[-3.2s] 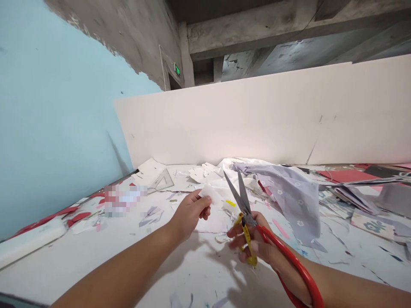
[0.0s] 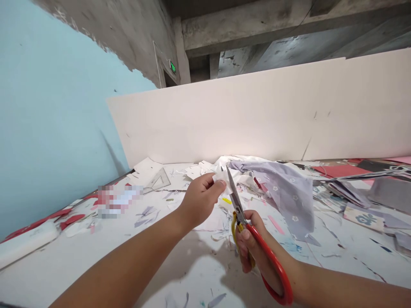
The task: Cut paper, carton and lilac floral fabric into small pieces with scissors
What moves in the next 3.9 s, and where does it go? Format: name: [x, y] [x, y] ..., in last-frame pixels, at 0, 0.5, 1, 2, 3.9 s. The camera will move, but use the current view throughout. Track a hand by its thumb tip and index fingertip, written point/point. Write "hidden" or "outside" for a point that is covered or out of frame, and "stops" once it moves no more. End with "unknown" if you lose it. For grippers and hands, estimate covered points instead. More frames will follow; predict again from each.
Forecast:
scissors with red and yellow handles: [243, 225] [243, 224] [243, 223] [251, 201] [245, 225]
small white paper piece: [220, 179] [220, 178] [225, 189] [229, 227] [216, 194]
left hand: [223, 181]/[216, 193] [222, 181]/[214, 193] [224, 184]/[220, 196] [221, 238]/[224, 237] [219, 193]/[212, 203]
right hand: [240, 228]/[238, 232] [239, 228]/[238, 232] [238, 224]/[239, 230] [241, 202]/[250, 201] [248, 211]/[251, 236]

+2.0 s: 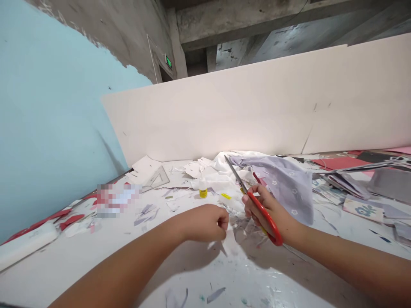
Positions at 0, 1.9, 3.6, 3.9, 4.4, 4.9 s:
scissors with red and yellow handles: [249, 196] [242, 223] hidden [241, 223] stops
small white paper piece: [228, 222] [214, 191] [216, 190] [216, 192] stops
left hand: [220, 234]/[223, 233] [216, 189]/[210, 200] [212, 185]/[204, 195] [214, 187]/[206, 197] [216, 189]/[211, 200] [216, 189]/[211, 200]
right hand: [240, 197]/[249, 196] [246, 206]/[249, 231] unknown

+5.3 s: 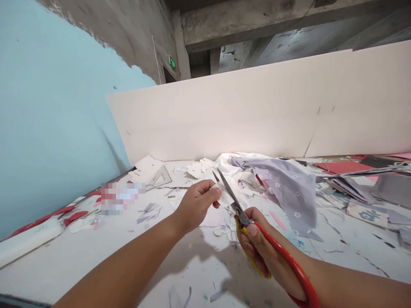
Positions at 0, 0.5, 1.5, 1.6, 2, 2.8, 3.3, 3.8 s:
scissors with red and yellow handles: [247, 224] [247, 226] [262, 207] stops
small white paper piece: [224, 193] [223, 194] [221, 187] [222, 187] [223, 193] [210, 211] stops
left hand: [220, 189]/[215, 200] [219, 190]/[215, 200] [216, 184]/[217, 195] [217, 186]/[218, 196] [220, 190]/[220, 199] [204, 214]/[209, 214] [200, 217]/[208, 212] [198, 216]/[204, 209]
right hand: [246, 222]/[245, 235] [245, 224]/[247, 239] [264, 208]/[263, 202] [264, 208]/[264, 205] [226, 194]/[230, 201] [218, 220]/[218, 215] [220, 218]/[215, 218] [217, 210]/[216, 211]

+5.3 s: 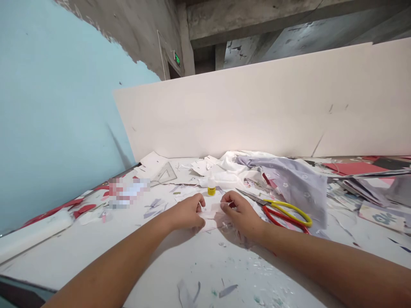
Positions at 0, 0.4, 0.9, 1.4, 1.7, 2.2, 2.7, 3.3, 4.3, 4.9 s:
scissors with red and yellow handles: [269, 206] [269, 206] [269, 206] [269, 206] [269, 206] [269, 206] [269, 205] [274, 200] [257, 219] [267, 217]
small white paper piece: [213, 206] [211, 203] [212, 200] [216, 199] [216, 200] [214, 199] [205, 206] hidden [212, 185] [225, 174]
pale pink card piece: [211, 214] [211, 207] [211, 204] [212, 200] [212, 202] [211, 202] [208, 211] hidden [212, 211] [212, 211]
left hand: [200, 225]/[203, 209] [200, 205]/[201, 193] [202, 200]/[200, 190] [207, 201]/[203, 190] [213, 205]/[206, 192] [209, 204]/[203, 193] [203, 210]/[206, 196] [213, 208]/[214, 211] [210, 186]/[208, 193] [226, 168]/[223, 179]
right hand: [223, 203]/[224, 206] [224, 202]/[225, 206] [223, 201]/[224, 202] [224, 196]/[231, 193] [222, 199]/[230, 196] [221, 197]/[226, 194] [288, 209]/[282, 205] [273, 205]/[281, 207] [253, 222]/[257, 234] [274, 232]/[253, 234]

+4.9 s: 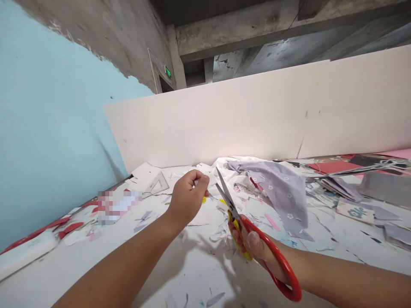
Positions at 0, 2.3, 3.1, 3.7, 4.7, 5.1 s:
small white paper piece: [207, 182] [217, 185] stops
left hand: [207, 177]/[206, 187] [217, 183]/[214, 194] stops
right hand: [248, 234]/[236, 238] [240, 227]/[239, 238] [237, 222]/[241, 242] [236, 223]/[241, 242] [234, 225]/[240, 244] [234, 227]/[239, 244]

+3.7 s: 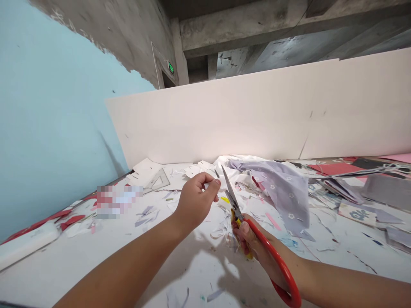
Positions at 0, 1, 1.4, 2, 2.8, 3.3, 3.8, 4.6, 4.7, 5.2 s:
left hand: [219, 179]/[216, 190] [219, 180]/[215, 191] [219, 181]/[215, 191] [218, 181]/[216, 190] [218, 180]/[216, 189] [228, 194]/[222, 191] [223, 187]/[218, 198] [224, 187]/[218, 198] [223, 187]/[218, 199] [227, 189]/[220, 202]
right hand: [239, 220]/[243, 239] [238, 223]/[242, 241] [238, 224]/[241, 242] [238, 225]/[240, 241] [236, 229]/[240, 241] [237, 226]/[240, 240] [235, 229]/[240, 241] [234, 229]/[238, 241] [234, 229]/[239, 241] [240, 228]/[239, 243]

